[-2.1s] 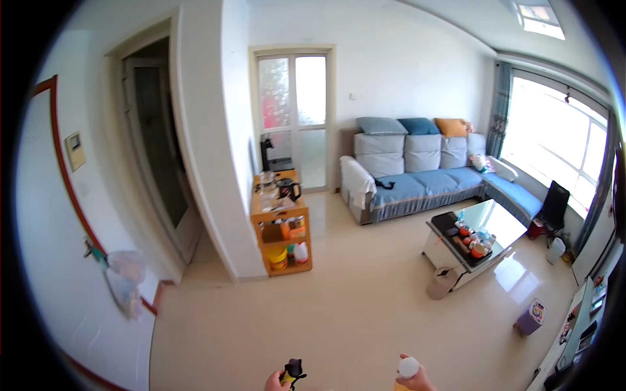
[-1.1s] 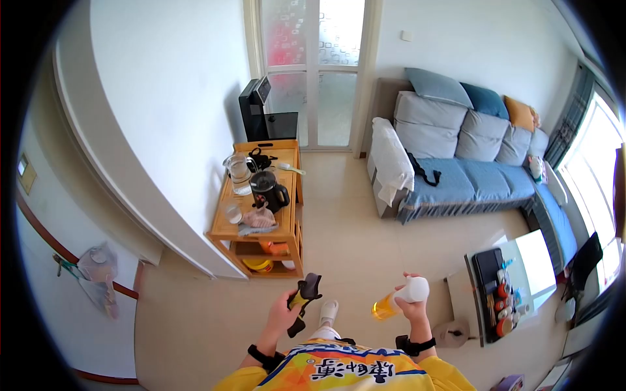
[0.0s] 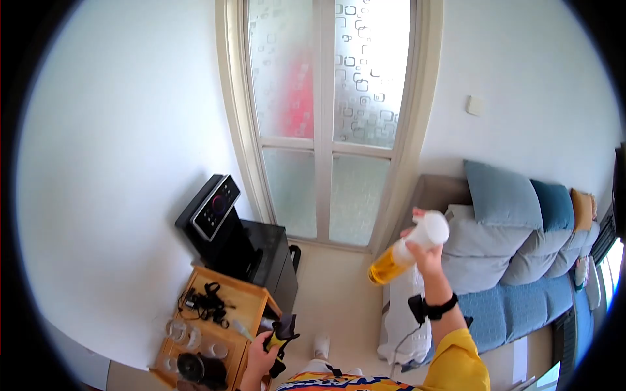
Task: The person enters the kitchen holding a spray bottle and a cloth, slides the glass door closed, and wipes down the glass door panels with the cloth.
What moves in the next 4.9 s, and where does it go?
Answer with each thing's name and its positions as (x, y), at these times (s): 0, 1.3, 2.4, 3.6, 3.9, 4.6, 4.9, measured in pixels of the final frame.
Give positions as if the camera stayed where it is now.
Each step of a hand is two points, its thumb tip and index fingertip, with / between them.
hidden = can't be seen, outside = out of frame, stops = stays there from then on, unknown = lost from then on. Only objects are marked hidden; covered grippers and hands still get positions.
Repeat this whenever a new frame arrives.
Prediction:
spray bottle with yellow liquid: (407, 250) (381, 130) (414, 167) (397, 165) (401, 173) stops
gray and yellow cloth: (281, 337) (293, 217) (351, 154) (357, 182) stops
frosted glass folding door: (324, 122) (324, 122) (331, 99) (317, 119) (315, 111) (312, 111) (311, 113)
left hand: (277, 346)/(272, 335) (291, 215)/(285, 210) (347, 146)/(338, 136) (359, 175)/(359, 170) (358, 176)/(358, 173) stops
right hand: (409, 243)/(422, 215) (379, 119)/(379, 113) (409, 168)/(414, 163) (394, 165)/(403, 160) (395, 175)/(405, 170) stops

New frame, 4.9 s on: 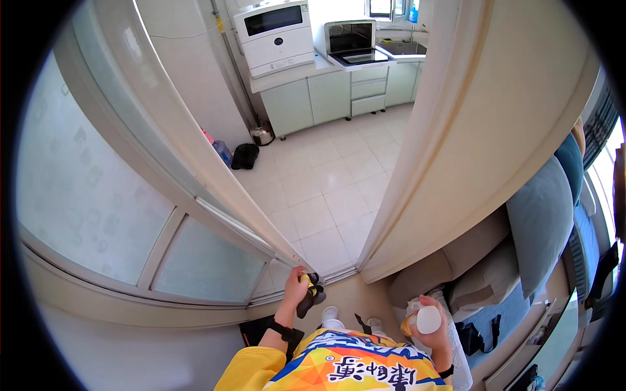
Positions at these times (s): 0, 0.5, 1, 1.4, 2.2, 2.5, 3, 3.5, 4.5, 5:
spray bottle with yellow liquid: (423, 322) (422, 326) (415, 319) (394, 296) (289, 173) (286, 117) (309, 76) (310, 61) (301, 52) (301, 51)
gray and yellow cloth: (311, 291) (320, 290) (324, 281) (299, 299) (250, 255) (252, 182) (263, 110) (275, 82) (271, 77) (271, 75)
frosted glass folding door: (166, 181) (165, 181) (162, 181) (139, 198) (143, 243) (208, 201) stops
left hand: (305, 280)/(302, 269) (319, 278)/(310, 256) (313, 266)/(300, 252) (291, 281)/(282, 259) (244, 254)/(230, 236) (247, 182)/(236, 170) (262, 110)/(257, 104) (275, 84)/(270, 80) (270, 78)/(265, 76) (269, 76)/(265, 73)
right hand: (411, 325)/(422, 303) (411, 329)/(421, 310) (403, 324)/(412, 301) (382, 304)/(384, 280) (283, 183)/(280, 165) (283, 123)/(279, 110) (304, 80)/(304, 73) (307, 65)/(306, 59) (299, 55)/(297, 51) (299, 54)/(298, 50)

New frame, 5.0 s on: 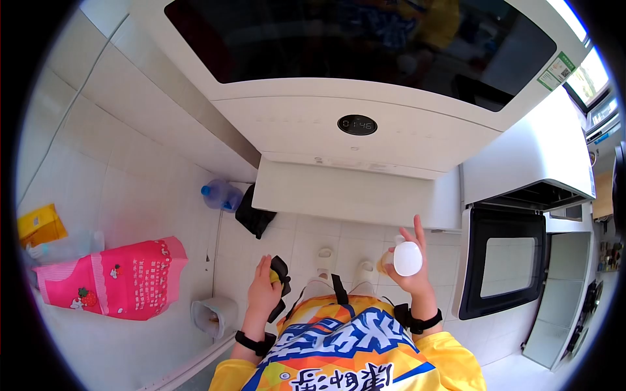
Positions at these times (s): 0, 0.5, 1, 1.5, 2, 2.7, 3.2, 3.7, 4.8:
spray bottle with yellow liquid: (403, 259) (406, 192) (407, 190) (408, 216) (416, 243) (422, 250) (421, 251) (420, 254) (431, 258)
gray and yellow cloth: (279, 280) (273, 291) (272, 294) (276, 291) (280, 287) (284, 286) (284, 286) (284, 287) (299, 284)
left hand: (275, 282)/(268, 256) (266, 290)/(259, 266) (266, 293)/(258, 269) (270, 290)/(264, 265) (275, 287)/(269, 263) (279, 284)/(275, 260) (279, 285)/(274, 262) (279, 286)/(275, 264) (294, 285)/(290, 266)
right hand: (388, 265)/(399, 234) (397, 197)/(403, 160) (398, 191)/(407, 157) (398, 219)/(403, 189) (404, 246)/(415, 215) (411, 253)/(422, 229) (410, 255)/(419, 231) (409, 258)/(419, 234) (421, 260)/(432, 234)

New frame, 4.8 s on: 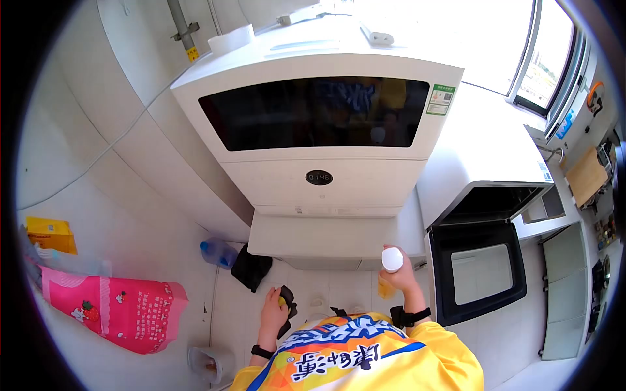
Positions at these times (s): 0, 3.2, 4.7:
gray and yellow cloth: (287, 304) hidden outside

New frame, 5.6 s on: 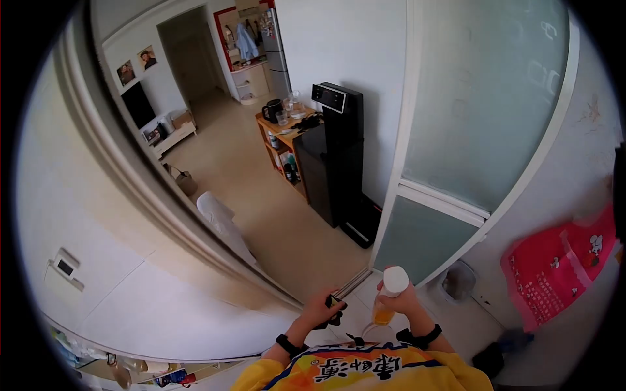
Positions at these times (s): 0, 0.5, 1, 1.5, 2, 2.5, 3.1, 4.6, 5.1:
spray bottle with yellow liquid: (390, 292) (419, 211) (434, 176) (479, 107) (496, 25) (509, 107) (423, 251) (460, 305) (527, 275)
gray and yellow cloth: (332, 311) (375, 210) (399, 177) (421, 156) (389, 185) (371, 190) (347, 204) (433, 86) (481, 57)
frosted glass folding door: (469, 137) (469, 137) (501, 106) (506, 88) (500, 96) stops
left hand: (344, 304)/(338, 288) (386, 200)/(375, 184) (413, 164)/(409, 150) (434, 141)/(420, 123) (404, 168)/(398, 149) (381, 179)/(375, 181) (349, 188)/(348, 193) (437, 108)/(434, 96) (490, 72)/(491, 58)
right hand: (377, 297)/(383, 273) (411, 221)/(411, 199) (424, 181)/(431, 162) (473, 110)/(489, 88) (501, 2)/outside (514, 93)/(519, 85) (418, 245)/(426, 239) (452, 303)/(465, 296) (523, 276)/(543, 264)

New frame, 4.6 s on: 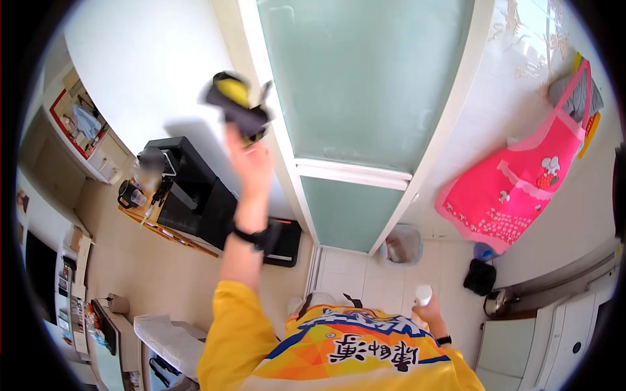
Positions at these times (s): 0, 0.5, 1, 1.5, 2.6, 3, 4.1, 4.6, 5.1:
spray bottle with yellow liquid: (422, 304) (488, 278) (526, 153) (492, 153) (476, 192) (482, 210) (476, 210) (478, 210) (465, 194)
gray and yellow cloth: (238, 105) (305, 6) (350, 29) outside (403, 100) (413, 1) (317, 117) outside outside
left hand: (261, 133)/(246, 120) (328, 24)/(324, 0) (348, 42)/(367, 30) outside (401, 110)/(417, 99) (436, 6)/outside (334, 123)/(323, 109) unknown
right hand: (412, 308)/(422, 291) (485, 283)/(504, 253) (552, 152)/(563, 107) (502, 154)/(514, 110) (477, 199)/(497, 159) (479, 224)/(501, 187) (476, 222)/(494, 190) (466, 223)/(479, 183) (457, 211)/(458, 171)

